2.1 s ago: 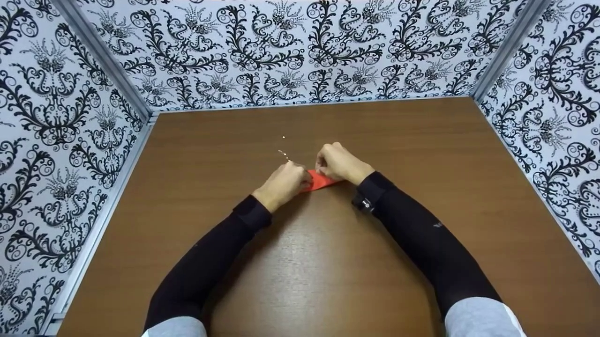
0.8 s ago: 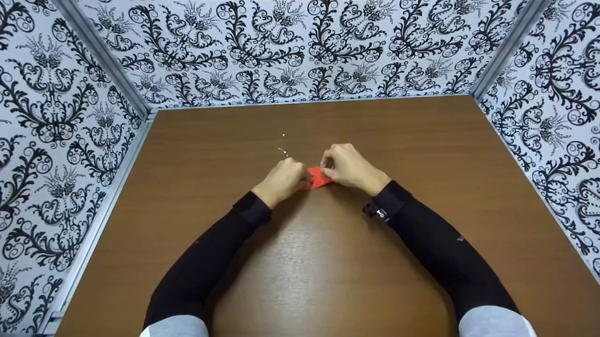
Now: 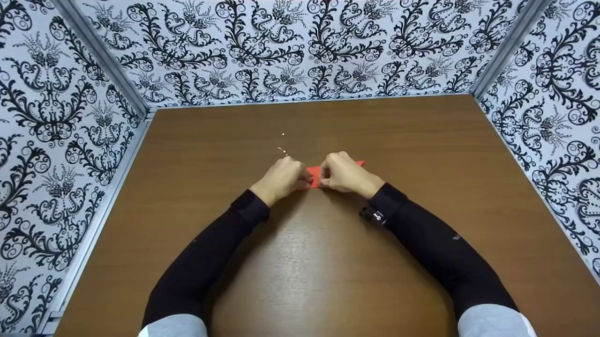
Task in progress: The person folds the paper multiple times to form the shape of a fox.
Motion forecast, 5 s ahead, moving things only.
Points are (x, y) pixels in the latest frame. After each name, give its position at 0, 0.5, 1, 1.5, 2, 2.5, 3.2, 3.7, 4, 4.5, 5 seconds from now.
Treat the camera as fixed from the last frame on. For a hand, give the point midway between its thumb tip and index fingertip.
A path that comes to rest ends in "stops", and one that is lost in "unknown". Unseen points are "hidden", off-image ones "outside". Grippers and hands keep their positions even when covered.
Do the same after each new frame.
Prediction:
right hand: (324, 185) (323, 187) (328, 187) (335, 186) (346, 184) (352, 183) (352, 183) (359, 164) stops

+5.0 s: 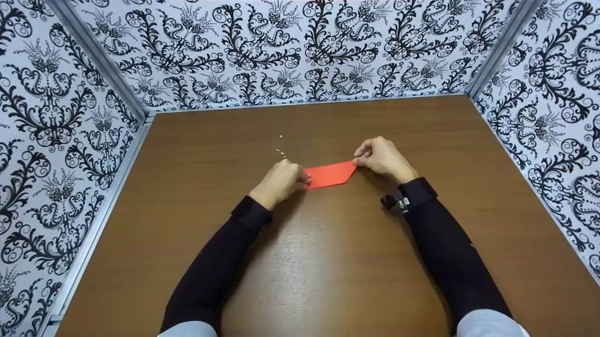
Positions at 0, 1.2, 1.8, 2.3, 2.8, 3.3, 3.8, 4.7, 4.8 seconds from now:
red origami paper: (318, 176) (317, 174) (315, 165) (312, 159) (310, 161) (312, 149) (321, 150) stops
left hand: (312, 187) (312, 182) (308, 162) (309, 157) (307, 160) (306, 151) (315, 158) stops
right hand: (357, 162) (356, 158) (355, 151) (350, 145) (346, 141) (340, 139) (335, 144) (331, 153) (330, 155)

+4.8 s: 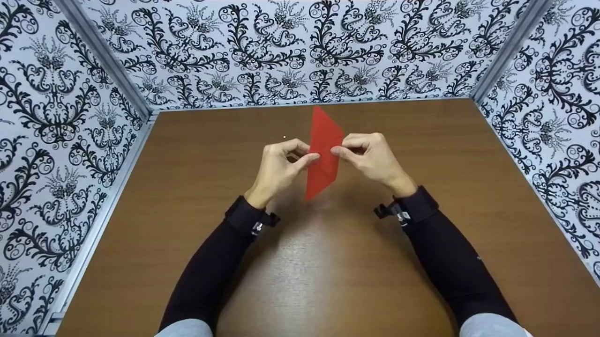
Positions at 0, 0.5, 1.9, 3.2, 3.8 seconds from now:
red origami paper: (324, 154) (323, 152) (313, 142) (315, 161) (314, 174)
left hand: (318, 158) (319, 159) (310, 148) (313, 160) (314, 170)
right hand: (335, 156) (334, 161) (327, 172) (341, 138) (343, 144)

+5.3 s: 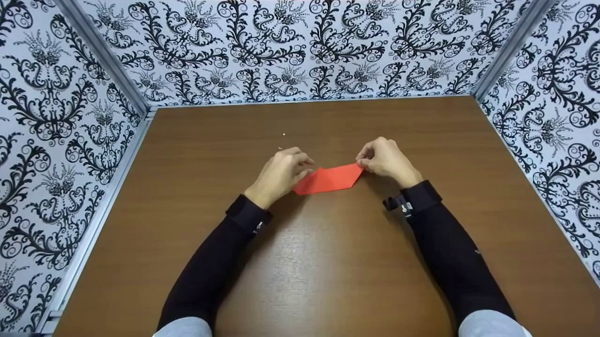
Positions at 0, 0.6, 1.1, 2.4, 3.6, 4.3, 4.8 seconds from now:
left hand: (314, 171) (318, 192) stops
right hand: (361, 165) (359, 169) (362, 164) (360, 169) (351, 177) (344, 188) (338, 199)

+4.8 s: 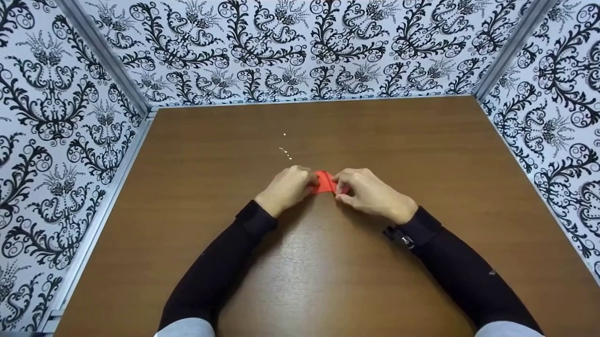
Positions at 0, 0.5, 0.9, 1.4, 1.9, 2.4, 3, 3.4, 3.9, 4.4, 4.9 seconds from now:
right hand: (339, 199) (334, 203) (333, 205) (333, 206) (334, 207) (332, 208) (333, 211) (335, 200) (337, 177) (332, 177) (331, 177)

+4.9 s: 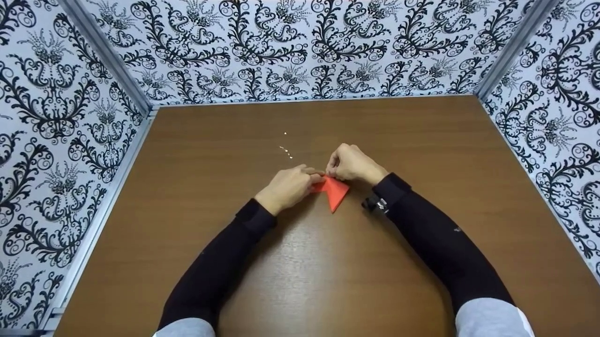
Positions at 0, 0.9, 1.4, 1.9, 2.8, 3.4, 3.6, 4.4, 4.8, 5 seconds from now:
right hand: (332, 176) (332, 176) (336, 179) (342, 183) (352, 190) (341, 183) (337, 183) (335, 189) stops

